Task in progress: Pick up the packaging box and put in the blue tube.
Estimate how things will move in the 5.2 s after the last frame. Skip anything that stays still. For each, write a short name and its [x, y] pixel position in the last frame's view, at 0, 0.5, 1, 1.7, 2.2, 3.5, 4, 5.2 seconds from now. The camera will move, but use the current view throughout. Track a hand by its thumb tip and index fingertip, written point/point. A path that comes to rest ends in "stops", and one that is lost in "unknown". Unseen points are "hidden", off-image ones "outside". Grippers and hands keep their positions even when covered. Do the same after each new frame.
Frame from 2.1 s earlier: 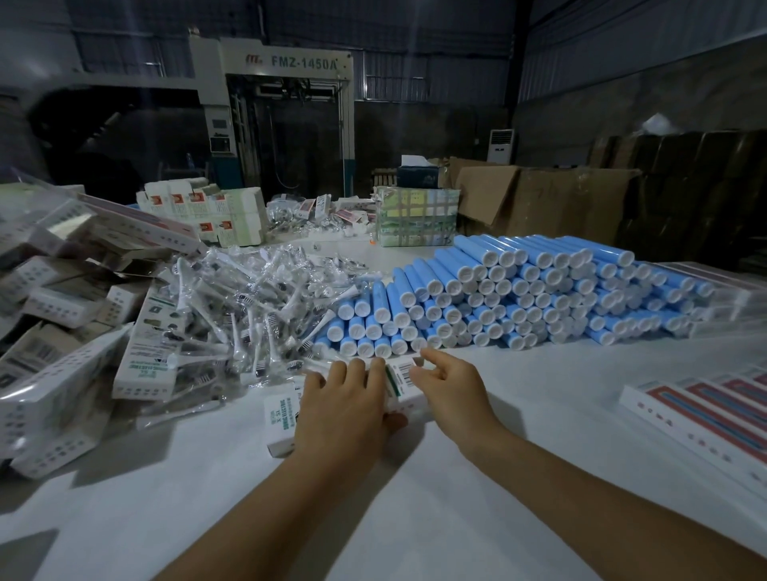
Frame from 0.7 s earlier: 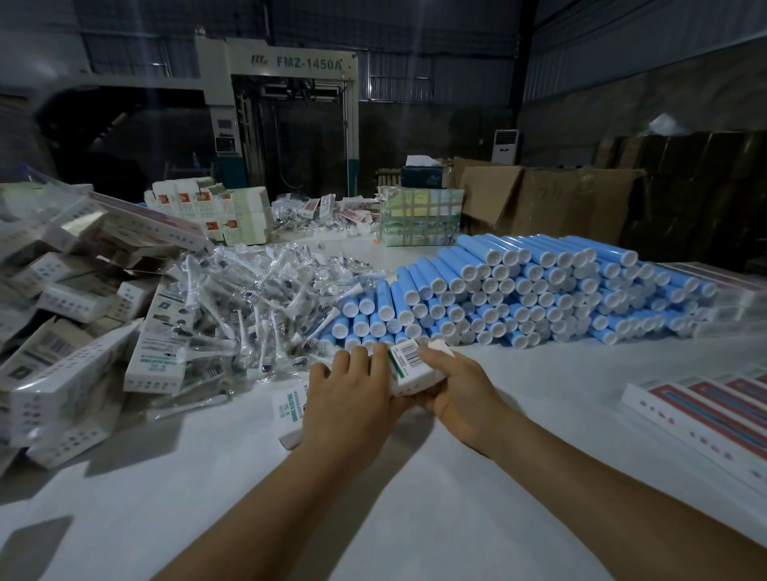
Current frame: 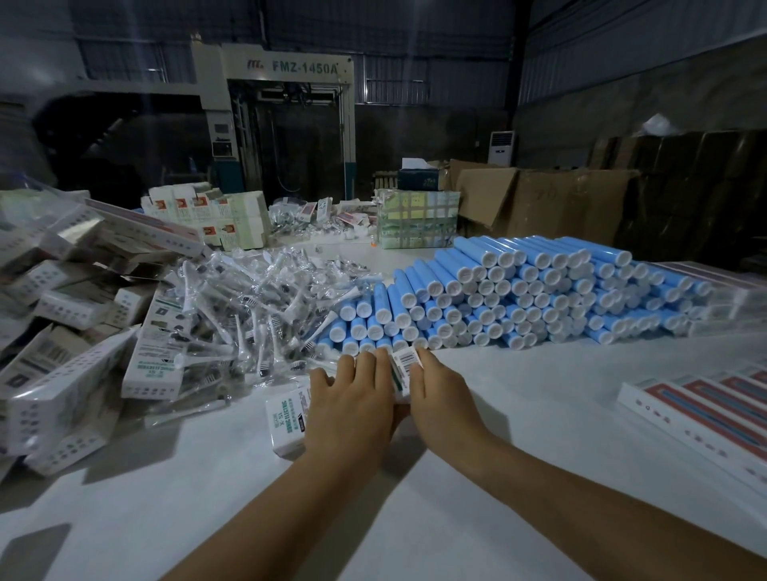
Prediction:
white and red toothbrush box: [343, 401] [347, 399] [346, 399] [336, 398] [328, 396] [334, 402] [327, 360] [728, 430]
left hand: [412, 397]/[379, 338] [409, 390]/[375, 338] [408, 401]/[373, 348] [393, 386]/[361, 337] [385, 412]/[350, 365] [397, 389]/[365, 337] [304, 321]/[340, 335] [387, 373]/[396, 381]
right hand: [412, 356]/[410, 335] [414, 353]/[395, 354] [421, 365]/[401, 359] [406, 367]/[392, 359] [415, 374]/[413, 380] [410, 361]/[403, 351] [348, 387]/[356, 336] [705, 434]/[707, 402]

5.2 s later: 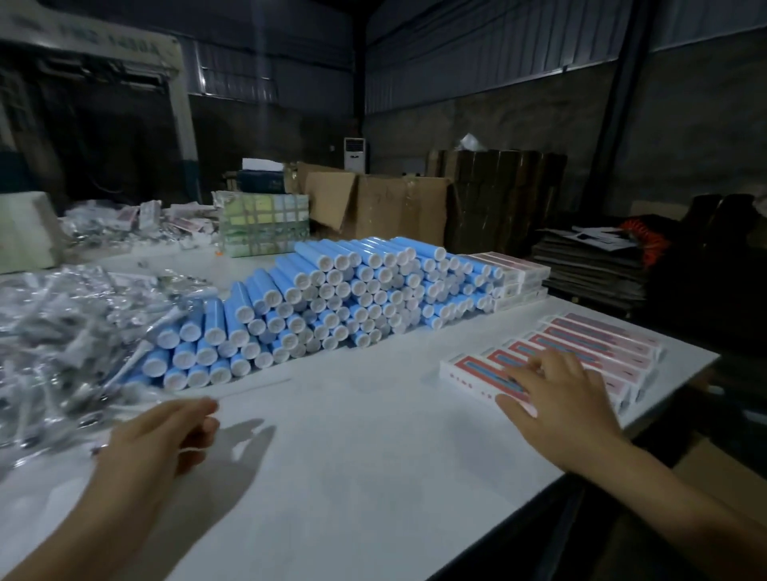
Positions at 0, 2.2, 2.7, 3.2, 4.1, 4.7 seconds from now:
white and red toothbrush box: [503, 387] hidden [465, 383] stops
white and red toothbrush box: hidden hidden [83, 456] [173, 464] [179, 448] [187, 445]
blue tube with white cap: [419, 248] [419, 248] [419, 248] [419, 248] [406, 216] [397, 193]

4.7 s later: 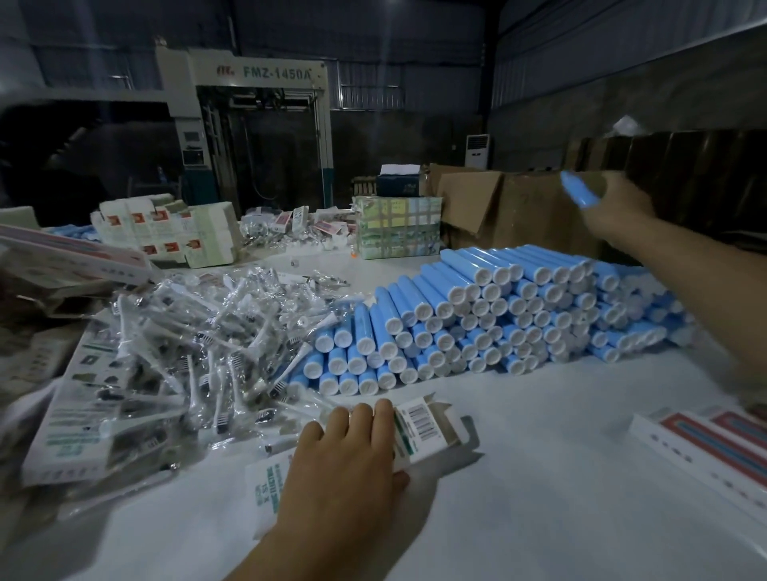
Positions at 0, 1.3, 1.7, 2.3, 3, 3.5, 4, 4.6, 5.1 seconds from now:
white and red toothbrush box: [350, 461] [347, 452] [334, 459] [316, 467] [344, 435] [326, 430] [329, 449] [325, 441] [354, 440]
plastic-wrapped toothbrush head: [117, 498] [117, 498] [110, 492] [281, 333] hidden hidden hidden hidden hidden
left hand: [412, 498]/[376, 414] [401, 455]/[372, 375] unknown
right hand: [577, 195]/[596, 190] [418, 337]/[403, 348] [116, 485]/[106, 480] [285, 342]/[259, 285] [436, 352]/[423, 346] [425, 384]/[420, 357] [404, 405]/[414, 356] [403, 398]/[413, 359] [406, 397]/[407, 368]

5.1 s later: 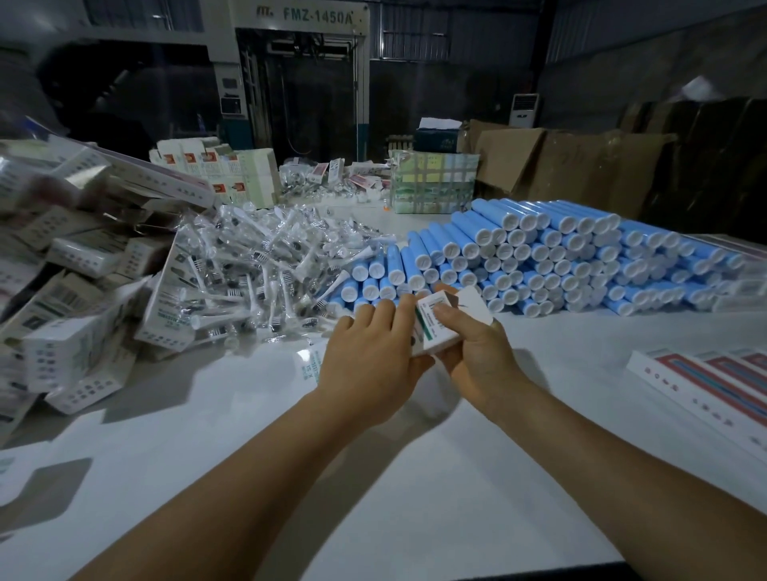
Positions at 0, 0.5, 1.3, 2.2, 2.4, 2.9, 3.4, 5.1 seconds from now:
white and red toothbrush box: [383, 339] [367, 345] [370, 345] [361, 340] [359, 343] [367, 345] [367, 346] [430, 278]
left hand: [432, 349]/[404, 285] [422, 350]/[397, 284] [417, 356]/[396, 292] [410, 345]/[382, 291] [411, 343]/[385, 289] [423, 344]/[398, 284] [419, 344]/[394, 285] unknown
right hand: [430, 308]/[432, 287] [436, 295]/[412, 298] [448, 309]/[428, 282] [436, 316]/[439, 316] [435, 317]/[439, 318] [442, 310]/[438, 295] [439, 313]/[441, 311] [443, 316]/[441, 264]

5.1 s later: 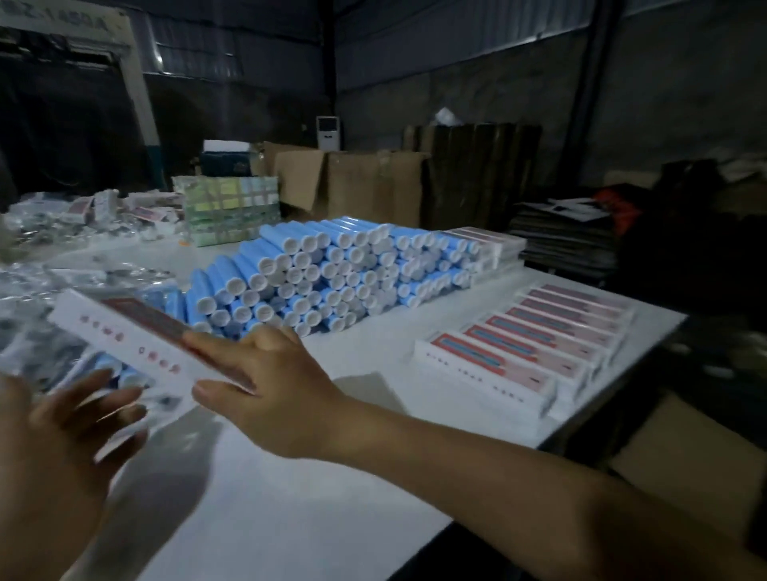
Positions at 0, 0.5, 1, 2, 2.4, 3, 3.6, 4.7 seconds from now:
white and red toothbrush box: [150, 345] [479, 379] [461, 377] stops
white and red toothbrush box: hidden hidden hidden hidden hidden hidden [123, 464] [145, 445]
right hand: [207, 375]/[197, 314] [493, 397]/[475, 361] [299, 346]/[306, 362] unknown

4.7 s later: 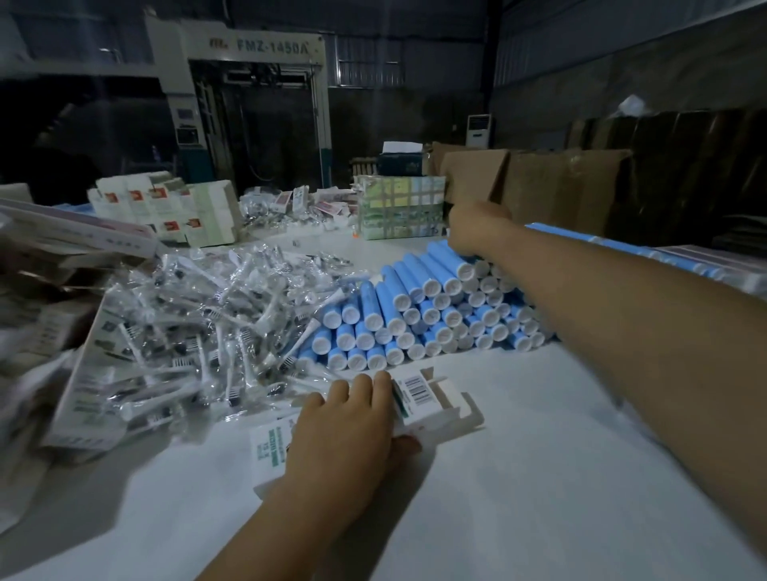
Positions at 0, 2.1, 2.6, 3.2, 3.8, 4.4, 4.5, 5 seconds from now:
white and red toothbrush box: [354, 429] hidden [319, 408] [345, 407] [324, 407] [338, 418] [338, 420] [333, 402]
plastic-wrapped toothbrush head: hidden [129, 401] [439, 285] hidden hidden hidden hidden hidden
right hand: [466, 233]/[466, 234] [136, 407]/[122, 393] [457, 268]/[469, 265] [445, 316]/[424, 327] [420, 371]/[405, 354] [411, 375]/[410, 359] [412, 377]/[408, 371] [444, 336]/[472, 310]

